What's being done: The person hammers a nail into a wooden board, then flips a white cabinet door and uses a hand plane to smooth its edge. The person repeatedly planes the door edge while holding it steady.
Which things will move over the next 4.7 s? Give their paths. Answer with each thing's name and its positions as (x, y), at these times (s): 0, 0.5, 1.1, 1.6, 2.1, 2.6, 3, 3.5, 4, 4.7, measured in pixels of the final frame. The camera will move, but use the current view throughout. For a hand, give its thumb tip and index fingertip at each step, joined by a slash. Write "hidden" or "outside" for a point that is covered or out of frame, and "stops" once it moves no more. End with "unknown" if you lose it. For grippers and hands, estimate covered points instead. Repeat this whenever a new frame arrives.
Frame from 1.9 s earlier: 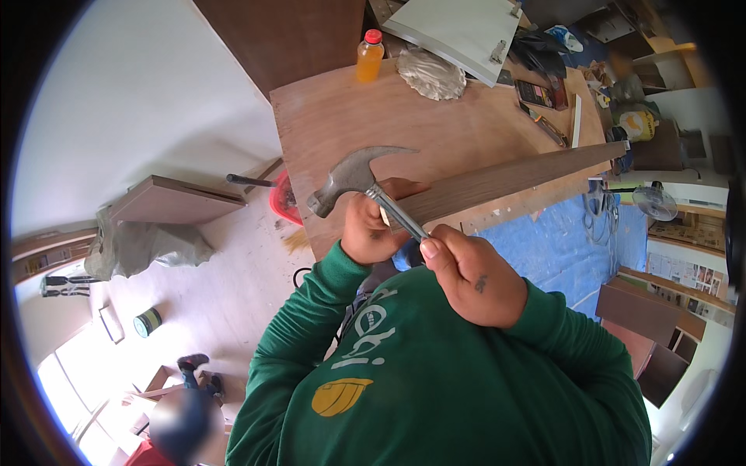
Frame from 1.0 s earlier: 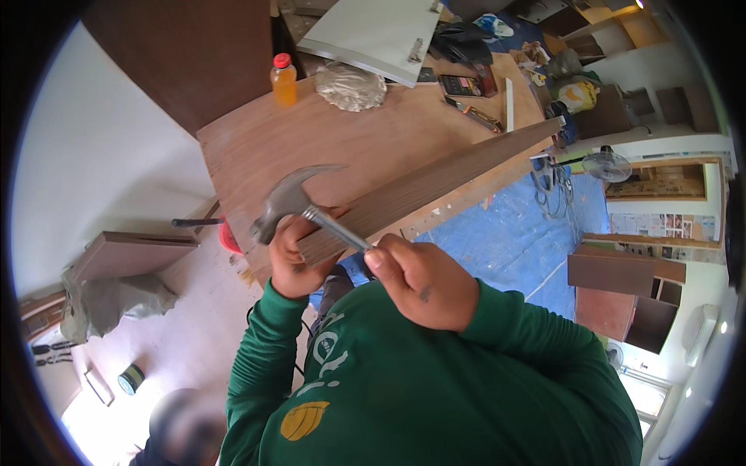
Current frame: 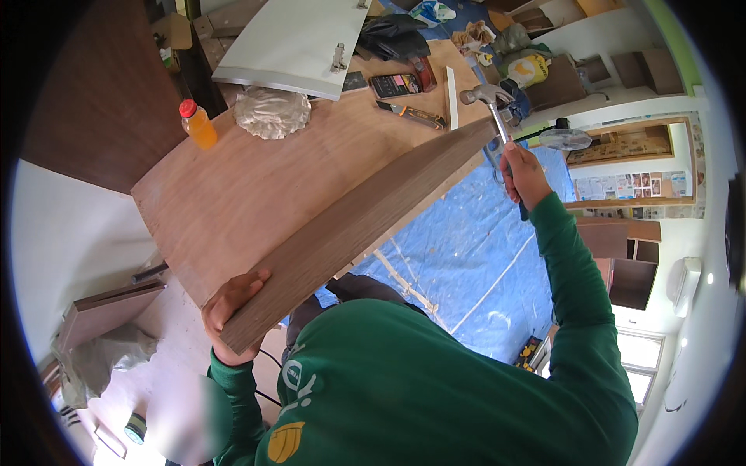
steel claw hammer: (501, 130) (523, 117) (509, 121) (436, 158) (296, 256) (250, 340) (268, 304) (441, 180) (505, 113) (490, 134)
white and wood-grain hinged cabinet door: (367, 212) (369, 212) (361, 218) (346, 233) (334, 245) (331, 251) (337, 253) (347, 243) (354, 230) (356, 225)
left hand: (273, 303)/(257, 287) (274, 305)/(261, 285) (276, 307)/(262, 285) (280, 306)/(265, 285) (290, 311)/(272, 283) (301, 309)/(280, 279) (302, 313)/(280, 289) (302, 317)/(276, 290) (291, 316)/(270, 292) (281, 306)/(273, 274)
right hand: (509, 142)/(506, 169) (529, 119)/(518, 133) (516, 139)/(519, 162) (459, 206)/(465, 232) (327, 324)/(358, 330) (298, 378)/(324, 374) (317, 360)/(341, 364) (462, 225)/(470, 242) (515, 134)/(518, 156) (495, 147)/(489, 173)

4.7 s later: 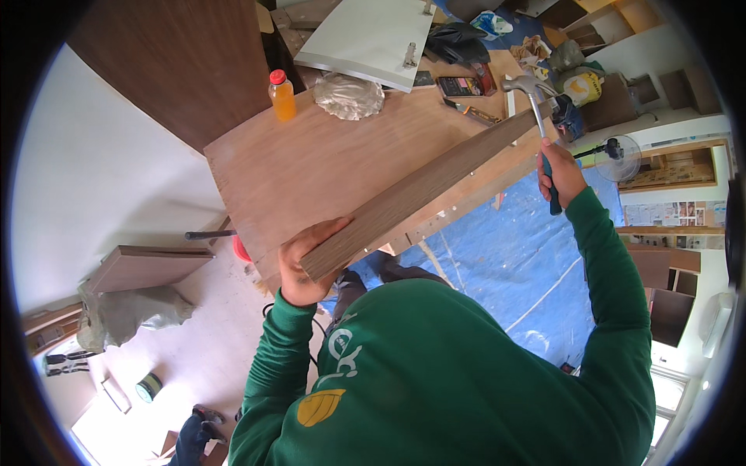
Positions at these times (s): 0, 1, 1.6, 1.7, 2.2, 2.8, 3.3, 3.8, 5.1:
steel claw hammer: (541, 126) (301, 248) (551, 125) (553, 120) (559, 174) (535, 137) (533, 130) (547, 124) (547, 124)
white and wood-grain hinged cabinet door: (425, 186) (427, 186) (433, 184) (431, 180) (417, 166) (384, 147) (384, 140) (403, 148) (379, 185)
left hand: (344, 255)/(344, 221) (350, 260)/(346, 225) (342, 264)/(336, 239) (336, 257)/(329, 235) (311, 233)/(276, 213) (234, 238)/(218, 226) (228, 221)/(218, 218) (257, 192)/(243, 198) (256, 209)/(242, 239)
right hand: (546, 138)/(541, 163) (360, 280)/(376, 286) (553, 137)/(553, 162) (557, 131)/(555, 154) (552, 180)/(541, 193) (522, 146)/(522, 149) (521, 139)/(527, 135) (474, 92)/(466, 95) (436, 135)/(446, 145)

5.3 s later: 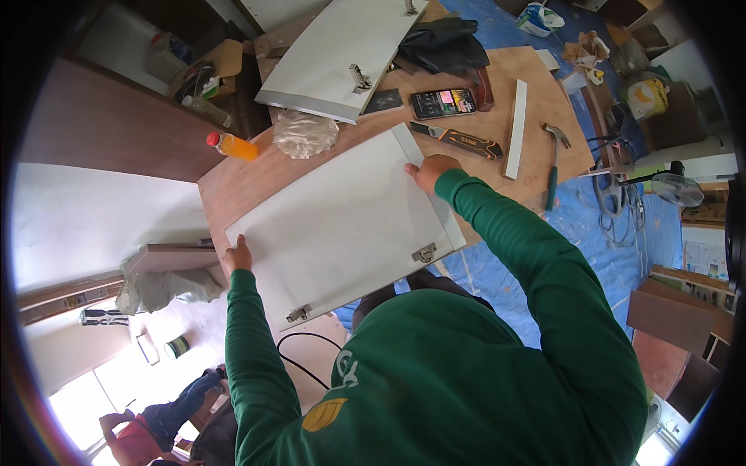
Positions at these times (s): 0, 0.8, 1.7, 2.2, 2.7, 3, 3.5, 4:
wooden hand plane: (481, 89) (477, 82) (539, 115) (452, 253) (390, 374) (384, 377) (365, 362) (360, 340)
left hand: (240, 233)/(234, 253) (259, 265)/(241, 261) (291, 342)/(288, 338) (218, 267)/(222, 265) (222, 318)/(223, 311) (231, 321)/(232, 313) (299, 246)/(306, 234) (335, 247)/(347, 228)
right hand: (406, 167)/(428, 177) (468, 91)/(484, 90) (551, 122)/(539, 124) (498, 278)/(444, 258) (414, 374)/(390, 357) (391, 374)/(381, 363) (375, 366)/(368, 350) (377, 356)/(372, 334)

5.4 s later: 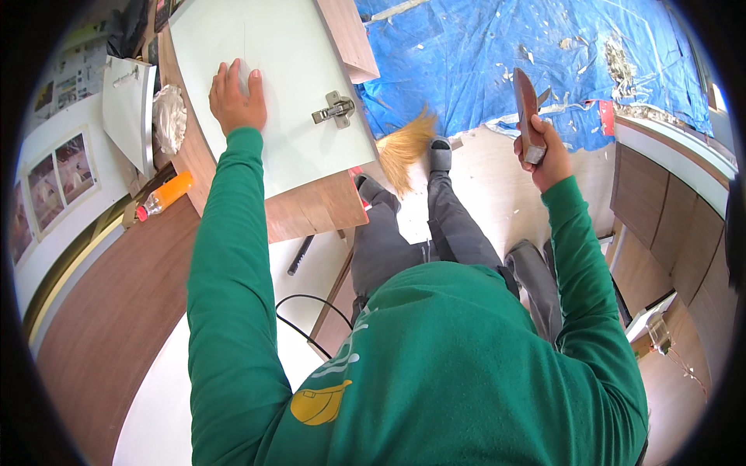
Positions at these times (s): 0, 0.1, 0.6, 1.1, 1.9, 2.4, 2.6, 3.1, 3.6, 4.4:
wooden hand plane: (528, 114) (524, 114) (505, 115) (467, 104) outside outside outside outside outside outside
left hand: (255, 73)/(237, 60) (255, 73)/(237, 60) (260, 73)/(241, 60) (264, 71)/(244, 59) (237, 5)/outside outside outside outside outside outside
right hand: (535, 116)/(522, 126) (531, 117)/(519, 127) (513, 117)/(499, 128) (473, 115)/(460, 120) outside outside outside outside outside outside

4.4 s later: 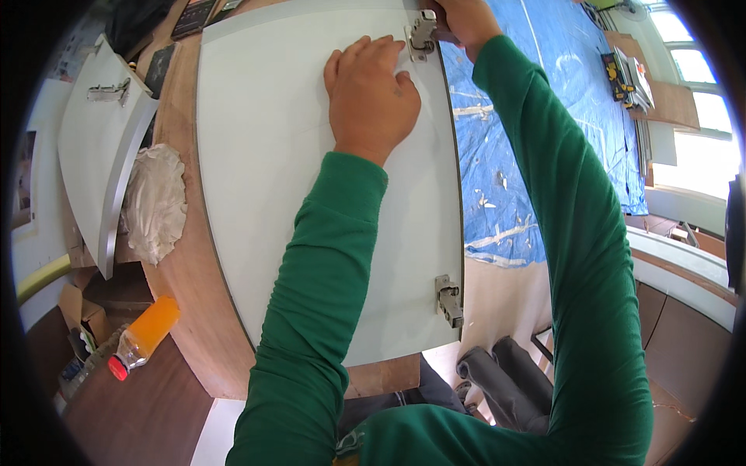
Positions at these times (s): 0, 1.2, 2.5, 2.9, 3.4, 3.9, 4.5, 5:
wooden hand plane: (443, 21) (443, 69) (474, 255) (481, 332) (507, 323) (498, 324) (504, 357) (522, 363)
left hand: (400, 73)/(400, 44) (392, 74)/(388, 43) (388, 59)/(381, 35) (388, 59)/(381, 35) (457, 297)/(456, 246) (450, 310)/(455, 278) (497, 393)/(528, 343) (504, 379)/(527, 334)
right hand: outside/(428, 8) (442, 20)/(435, 41) (481, 278)/(480, 249) (488, 349)/(484, 327) (517, 335)/(491, 321) (508, 334)/(488, 323) (523, 337)/(500, 331) (539, 337)/(506, 356)

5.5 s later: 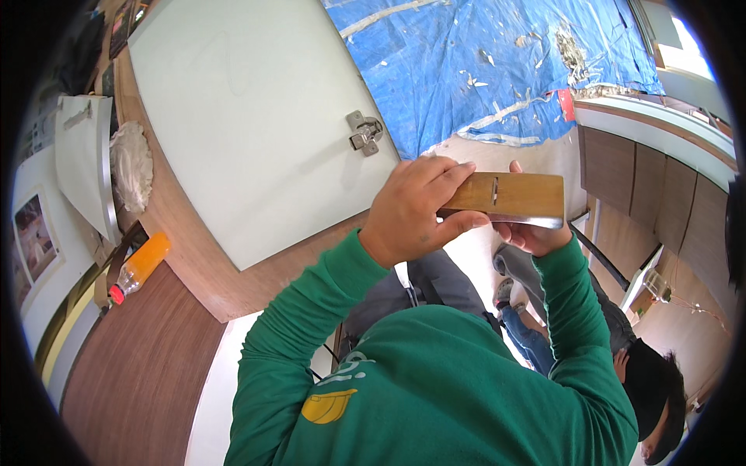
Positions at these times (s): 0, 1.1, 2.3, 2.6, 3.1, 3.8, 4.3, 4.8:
wooden hand plane: (495, 196) (455, 192) (368, 1) (362, 12) (350, 25) (360, 28) (348, 9) outside
left hand: (480, 223)/(472, 170) (456, 248)/(439, 209) (342, 26)/(361, 26) outside outside outside outside outside
right hand: (518, 167)/(489, 193) (529, 186)/(521, 124) (376, 47)/(393, 18) (367, 50)/(385, 12) (347, 70)/(373, 16) (353, 59)/(379, 13) (339, 33)/outside outside

